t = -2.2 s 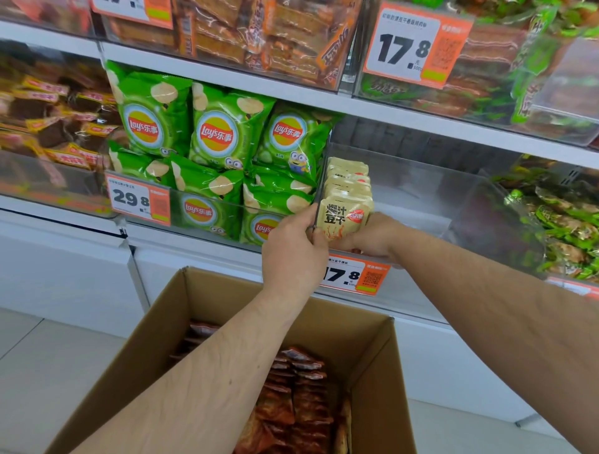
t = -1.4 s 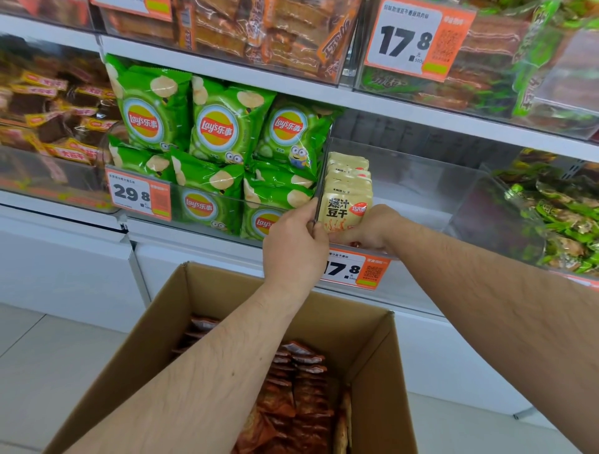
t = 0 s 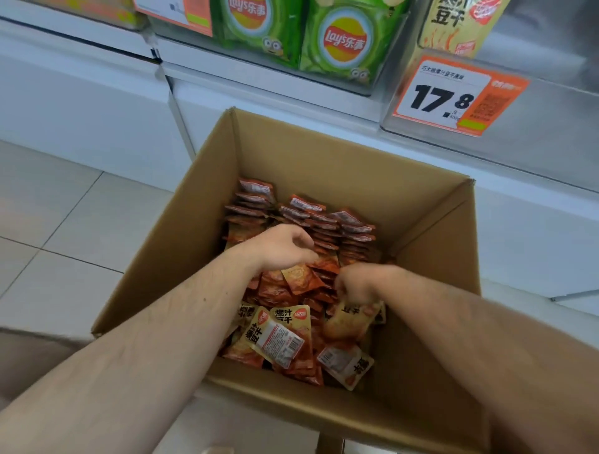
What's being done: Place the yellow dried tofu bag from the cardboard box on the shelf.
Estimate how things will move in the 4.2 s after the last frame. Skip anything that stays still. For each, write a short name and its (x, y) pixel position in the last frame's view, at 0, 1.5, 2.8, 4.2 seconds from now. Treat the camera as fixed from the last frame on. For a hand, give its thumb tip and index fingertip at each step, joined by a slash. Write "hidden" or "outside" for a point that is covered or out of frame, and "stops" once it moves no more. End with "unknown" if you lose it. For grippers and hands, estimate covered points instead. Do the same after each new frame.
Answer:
yellow dried tofu bag: (350, 318) (367, 216) (495, 6) (472, 16)
left hand: (320, 258)/(315, 246) (335, 150)/(370, 186) (431, 45)/outside (360, 117)/(376, 91)
right hand: (348, 300)/(344, 301) (393, 190)/(389, 196) (491, 36)/(505, 15) (490, 18)/outside

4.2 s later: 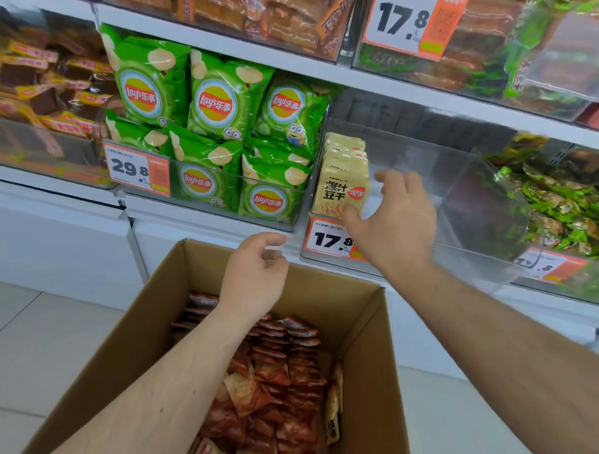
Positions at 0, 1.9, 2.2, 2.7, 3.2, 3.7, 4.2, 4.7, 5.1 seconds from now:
yellow dried tofu bags: hidden (230, 371) (249, 354) (272, 310) (314, 284) (385, 165) (337, 203) stops
left hand: (280, 254)/(289, 236) (231, 355)/(229, 350) (234, 315)/(256, 327) (274, 299)/(277, 281) (324, 281)/(319, 246) (330, 217)/(318, 175) (315, 235)/(292, 193) (266, 272)/(260, 242) (236, 322)/(234, 307)
right hand: (348, 200)/(372, 184) (301, 381)/(296, 387) (302, 337)/(303, 343) (305, 302)/(312, 283) (319, 284)/(311, 267) (389, 184)/(397, 169) (336, 217)/(350, 214) (357, 200)/(383, 189) (290, 333)/(295, 330)

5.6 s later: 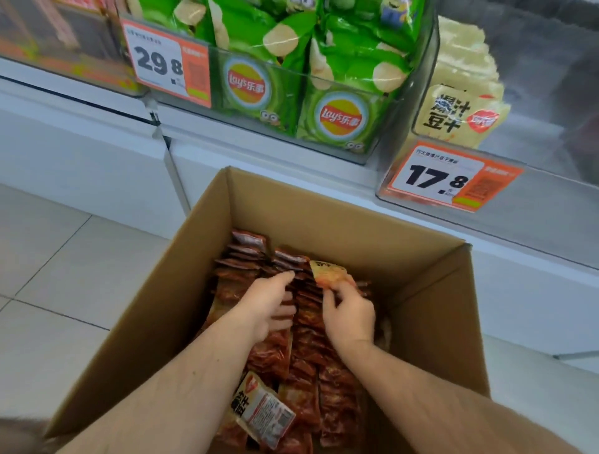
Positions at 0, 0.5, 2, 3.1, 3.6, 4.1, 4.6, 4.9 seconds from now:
yellow dried tofu bags: (330, 276) (286, 292) (424, 261) (482, 114) (460, 130) stops
left hand: (296, 274)/(294, 283) (282, 287)/(277, 271) (428, 245)/(419, 201) (437, 175)/(431, 118) (419, 192)/(424, 148) (327, 245)/(327, 222) (302, 266)/(301, 256) (334, 244)/(338, 228)
right hand: (328, 290)/(326, 287) (366, 281)/(371, 272) (425, 272)/(429, 222) (472, 136)/(481, 113) (473, 126)/(494, 142) (393, 234)/(397, 220) (340, 301)/(343, 303) (348, 259)/(345, 257)

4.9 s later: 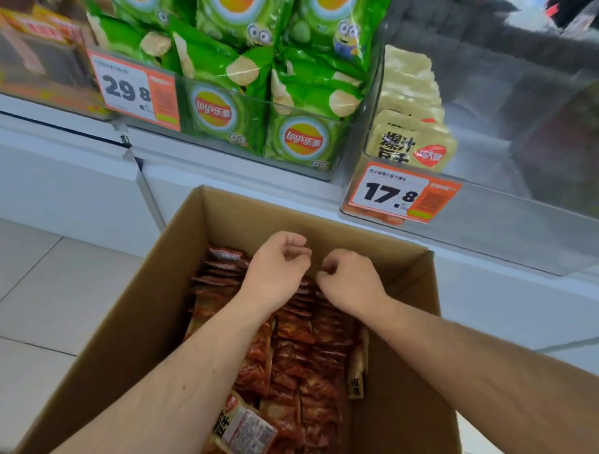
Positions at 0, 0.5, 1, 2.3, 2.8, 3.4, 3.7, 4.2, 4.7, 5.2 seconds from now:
yellow dried tofu bags: hidden hidden hidden hidden hidden hidden hidden (232, 303) (233, 294) (282, 270)
left hand: (304, 258)/(307, 242) (396, 67)/(391, 37) (373, 78)/(381, 81) (378, 69)/(386, 60) (347, 73)/(349, 57) (245, 282)/(252, 276) (242, 277)/(242, 288) (231, 311)/(239, 300) (231, 291)/(236, 286) (284, 235)/(300, 249)
right hand: (320, 271)/(318, 269) (491, 46)/(474, 89) (460, 38)/(420, 103) (441, 70)/(402, 111) (459, 69)/(464, 71) (301, 283)/(306, 278) (300, 281)/(301, 283) (291, 313)/(295, 299) (310, 273)/(307, 249) (316, 302)/(304, 299)

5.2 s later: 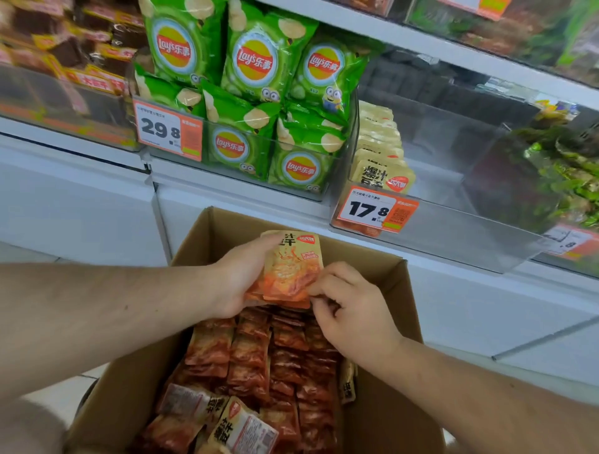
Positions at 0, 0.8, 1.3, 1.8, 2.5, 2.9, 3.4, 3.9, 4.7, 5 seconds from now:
yellow dried tofu bags: (289, 269) (358, 223) (461, 149) (409, 144) (404, 137) (405, 136) stops
left hand: (289, 242)/(302, 254) (365, 207)/(369, 193) (412, 123)/(407, 119) (426, 146)/(402, 148) (428, 149)/(400, 153) (428, 150)/(402, 148) (418, 163)/(406, 134) (262, 287)/(268, 272) (263, 299)/(250, 331) (235, 338)/(238, 326)
right hand: (318, 293)/(308, 290) (360, 222)/(344, 216) (455, 154)/(469, 153) (403, 144)/(413, 149) (410, 143)/(412, 146) (399, 141)/(407, 145) (424, 138)/(424, 131) (300, 315)/(303, 314) (265, 323)/(267, 322) (265, 359)/(270, 359)

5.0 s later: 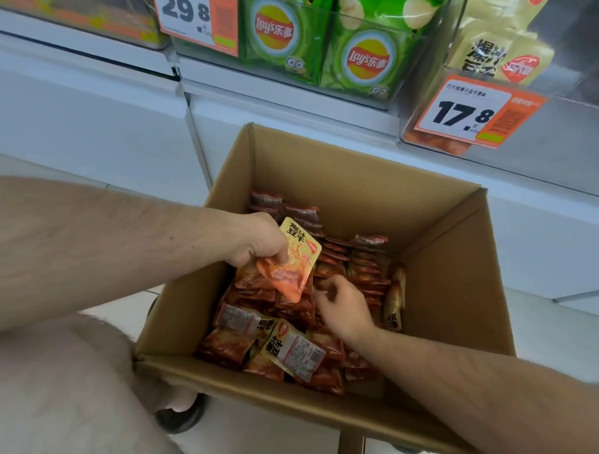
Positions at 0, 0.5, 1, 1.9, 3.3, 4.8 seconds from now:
yellow dried tofu bags: (291, 259) (284, 250) (347, 216) (391, 188) (516, 24) outside
left hand: (285, 266)/(287, 255) (279, 259)/(283, 241) (346, 233)/(375, 203) (397, 181)/(407, 154) (574, 16)/(515, 9) (502, 83)/(499, 33)
right hand: (313, 288)/(319, 288) (332, 316)/(331, 322) (365, 235)/(373, 241) (394, 176)/(384, 169) (505, 29)/(518, 29) (534, 24)/(525, 30)

